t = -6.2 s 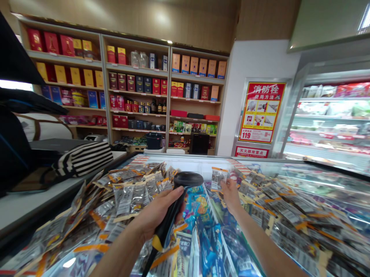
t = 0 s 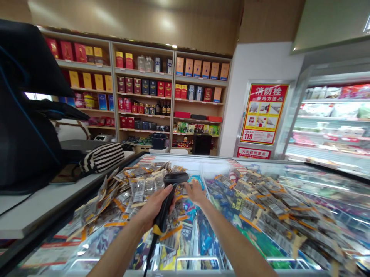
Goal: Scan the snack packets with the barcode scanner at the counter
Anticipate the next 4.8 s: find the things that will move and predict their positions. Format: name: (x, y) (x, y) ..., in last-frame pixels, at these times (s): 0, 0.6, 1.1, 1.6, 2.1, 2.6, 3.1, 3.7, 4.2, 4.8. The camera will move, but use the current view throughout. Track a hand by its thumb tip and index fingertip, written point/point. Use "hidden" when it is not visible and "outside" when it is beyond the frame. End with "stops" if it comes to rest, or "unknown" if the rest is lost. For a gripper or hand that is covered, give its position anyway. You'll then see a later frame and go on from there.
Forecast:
black and yellow barcode scanner: (170, 193) (174, 193) (181, 195) (185, 200) (187, 203) (167, 197) (171, 201) (180, 202) (178, 203) (180, 199)
clear snack packet with orange edges: hidden (218, 186) (220, 183) (220, 184) (220, 183) (200, 188) hidden hidden hidden hidden
left hand: (172, 186)/(175, 197) (178, 185)/(179, 195) (185, 186)/(187, 197) (190, 191)/(189, 201) (191, 195)/(191, 205) (172, 189)/(174, 200) (175, 193)/(176, 206) (185, 194)/(185, 207) (182, 193)/(185, 206) (184, 191)/(186, 202)
right hand: (188, 184)/(194, 180) (223, 186)/(222, 186) (221, 186)/(222, 182) (220, 186)/(221, 183) (220, 186)/(222, 184) (204, 189)/(207, 179) (206, 193)/(207, 183) (223, 199)/(222, 191) (224, 188)/(226, 184) (222, 183)/(220, 179)

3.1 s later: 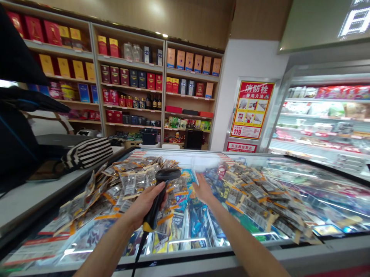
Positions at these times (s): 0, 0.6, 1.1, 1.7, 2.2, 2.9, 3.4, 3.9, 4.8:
black and yellow barcode scanner: (161, 191) (170, 192) (168, 193) (170, 189) (160, 186) (162, 191) (171, 194) (172, 193) (161, 190)
clear snack packet with orange edges: hidden hidden hidden hidden hidden hidden (223, 186) (209, 176) (186, 184)
left hand: (165, 183)/(167, 195) (175, 184)/(175, 196) (172, 184)/(175, 195) (174, 181)/(176, 191) (164, 178)/(166, 190) (167, 183)/(169, 194) (174, 185)/(175, 197) (176, 184)/(177, 198) (165, 182)/(167, 194)
right hand: (195, 184)/(197, 175) (211, 189)/(210, 182) (213, 179)/(215, 176) (211, 174)/(209, 171) unknown

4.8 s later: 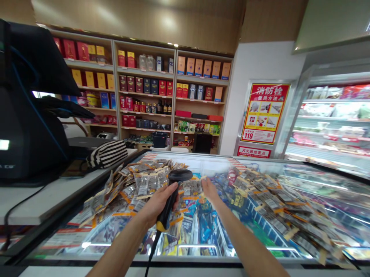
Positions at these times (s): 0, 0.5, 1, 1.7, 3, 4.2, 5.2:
black and yellow barcode scanner: (173, 192) (177, 192) (184, 193) (179, 195) (189, 193) (167, 189) (179, 202)
clear snack packet with orange edges: hidden hidden (233, 186) (225, 190) (218, 181) (182, 181) hidden
left hand: (177, 184)/(179, 195) (180, 185)/(182, 197) (187, 185)/(189, 198) (184, 187)/(184, 201) (193, 185)/(194, 197) (171, 182)/(173, 189) (183, 193)/(184, 203)
right hand: (204, 181)/(206, 177) (206, 179)/(212, 176) (225, 188)/(229, 188) (224, 191)/(225, 188) (219, 179)/(219, 174) (184, 180)/(190, 170) unknown

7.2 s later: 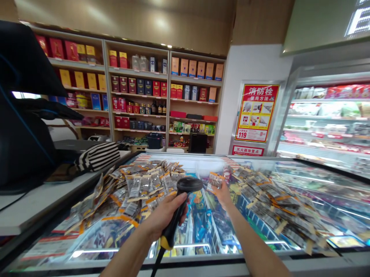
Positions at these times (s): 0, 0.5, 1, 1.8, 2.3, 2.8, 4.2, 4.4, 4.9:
black and yellow barcode scanner: (182, 202) (182, 204) (152, 198) (179, 202) (178, 206) (176, 206) (180, 202) (179, 204) (166, 203)
clear snack packet with orange edges: (215, 182) (214, 182) (188, 184) hidden hidden hidden hidden hidden hidden
clear snack packet with orange edges: hidden hidden hidden hidden (228, 196) (224, 186) (218, 182) (218, 184) (187, 185)
left hand: (185, 194)/(187, 204) (185, 195)/(186, 205) (157, 188)/(158, 198) (183, 193)/(183, 205) (183, 195)/(183, 206) (181, 194)/(182, 206) (183, 192)/(185, 203) (183, 192)/(185, 203) (170, 192)/(171, 204)
right hand: (213, 186)/(215, 180) (211, 187)/(214, 179) (193, 178)/(198, 174) (253, 208)/(259, 200) (230, 196)/(231, 192) (226, 184)/(226, 182) (219, 182)/(221, 180) (221, 182)/(222, 180) (193, 185)/(195, 182)

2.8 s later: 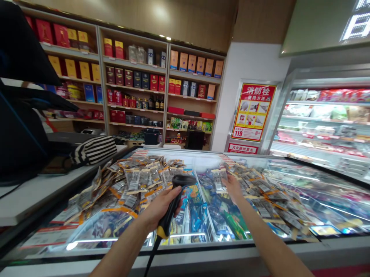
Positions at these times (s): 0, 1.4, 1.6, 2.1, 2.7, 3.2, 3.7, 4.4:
black and yellow barcode scanner: (176, 198) (179, 194) (178, 196) (166, 195) (177, 200) (161, 203) (146, 200) (160, 192)
clear snack packet with orange edges: (220, 181) (214, 177) (214, 179) (185, 180) hidden hidden hidden hidden
clear snack packet with orange edges: hidden hidden hidden hidden (261, 205) (219, 202) (190, 174) (190, 175)
left hand: (181, 187)/(181, 198) (182, 184)/(184, 195) (182, 185)/(184, 195) (170, 185)/(170, 196) (181, 191)/(180, 201) (166, 192)/(168, 203) (149, 188)/(154, 199) (164, 181)/(166, 191)
right hand: (222, 179)/(222, 178) (216, 177)/(217, 175) (217, 177)/(218, 176) (190, 180)/(192, 177) (259, 205)/(265, 202) (219, 201)/(222, 197) (193, 175)/(195, 173) (194, 175)/(195, 173)

